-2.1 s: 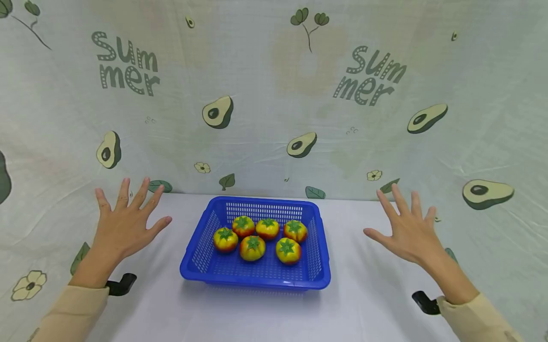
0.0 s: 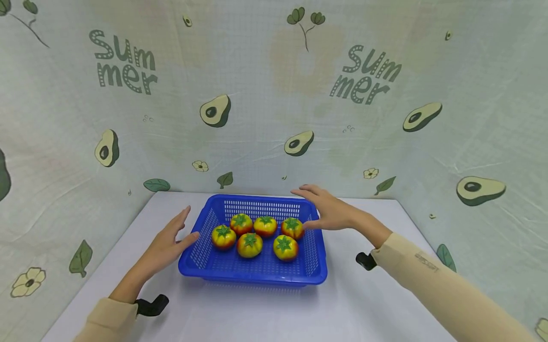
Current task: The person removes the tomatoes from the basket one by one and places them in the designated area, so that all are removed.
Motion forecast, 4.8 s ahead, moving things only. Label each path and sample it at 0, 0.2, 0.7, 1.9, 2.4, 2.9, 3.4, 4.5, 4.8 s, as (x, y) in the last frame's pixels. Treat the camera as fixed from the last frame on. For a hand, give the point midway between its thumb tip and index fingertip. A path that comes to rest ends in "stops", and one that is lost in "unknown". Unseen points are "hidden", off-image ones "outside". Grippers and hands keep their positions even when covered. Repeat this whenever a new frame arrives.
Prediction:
yellow-red tomato: (285, 248) (285, 248) (285, 248) (285, 248) (285, 247) (284, 247) (286, 244) (327, 194) (337, 194)
left hand: (191, 222) (194, 224) (195, 228) (194, 231) stops
right hand: (298, 211) (295, 216) (286, 226) (281, 246) (281, 251) (282, 254) (282, 249) (326, 195) (337, 194)

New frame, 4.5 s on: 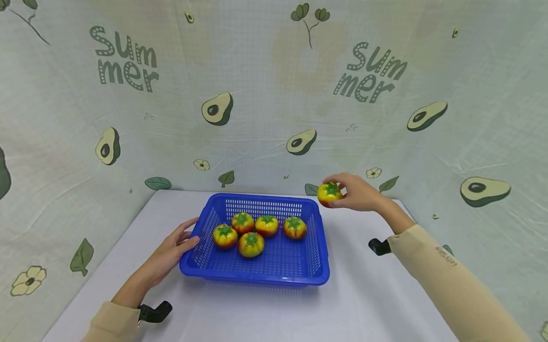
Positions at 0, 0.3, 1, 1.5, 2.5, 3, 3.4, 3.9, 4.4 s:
yellow-red tomato: (330, 194) (340, 194) (345, 201) (344, 209) (339, 218) stops
right hand: (329, 195) (340, 194) (345, 201) (343, 209) (338, 218) (339, 218) (340, 213) (337, 200) (314, 200)

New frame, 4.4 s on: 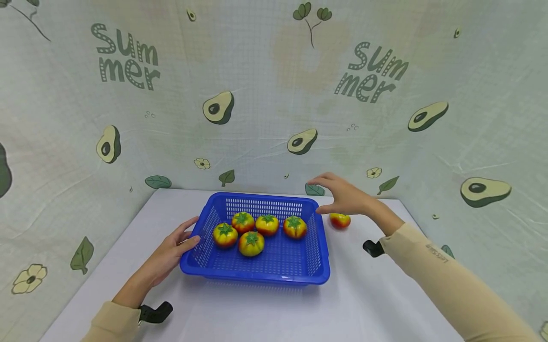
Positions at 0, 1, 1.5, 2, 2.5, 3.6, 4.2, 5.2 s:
yellow-red tomato: (295, 227) (295, 227) (295, 227) (293, 228) (293, 228) (328, 199) (366, 200) (366, 215)
right hand: (314, 200) (289, 226) (288, 231) (290, 233) (290, 233) (328, 204) (366, 204) (366, 218)

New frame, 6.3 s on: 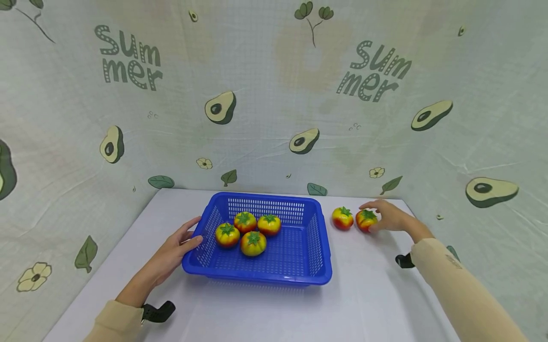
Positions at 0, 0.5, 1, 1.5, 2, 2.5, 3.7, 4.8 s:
yellow-red tomato: (269, 225) (269, 225) (269, 225) (269, 225) (269, 225) (269, 225) (271, 227) (285, 212)
right hand: (367, 221) (356, 208) (325, 194) (291, 198) (274, 209) (271, 217) (268, 230) (283, 215)

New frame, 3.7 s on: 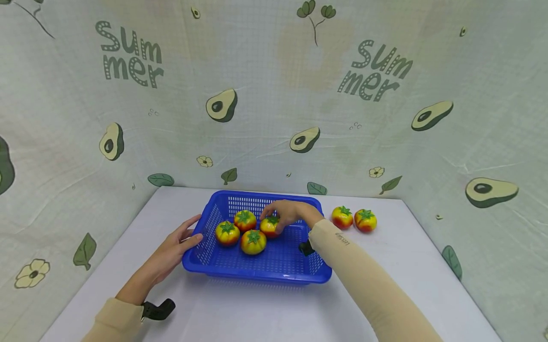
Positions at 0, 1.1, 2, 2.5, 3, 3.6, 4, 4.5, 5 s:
yellow-red tomato: (271, 226) (286, 210) (346, 196) (380, 202) (397, 210) (393, 218) (392, 221) stops
right hand: (268, 229) (284, 213) (346, 199) (381, 202) (398, 210) (394, 218) (393, 223) stops

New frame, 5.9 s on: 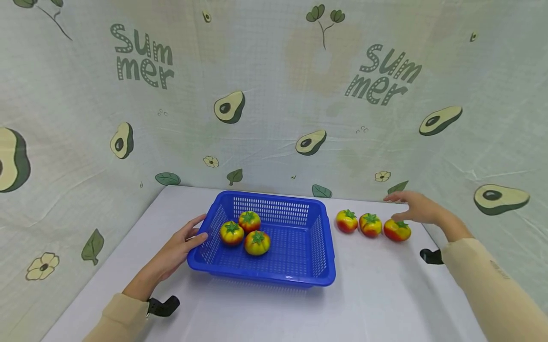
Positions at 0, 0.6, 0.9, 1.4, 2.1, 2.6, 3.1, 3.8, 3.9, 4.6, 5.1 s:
yellow-red tomato: (258, 242) (258, 242) (258, 242) (258, 242) (258, 242) (258, 242) (259, 243) (268, 225) (274, 219) (337, 204) (356, 215)
right hand: (391, 212) (343, 195) (316, 197) (277, 212) (257, 236) (255, 244) (255, 247) (264, 228) (271, 221) (337, 205) (356, 216)

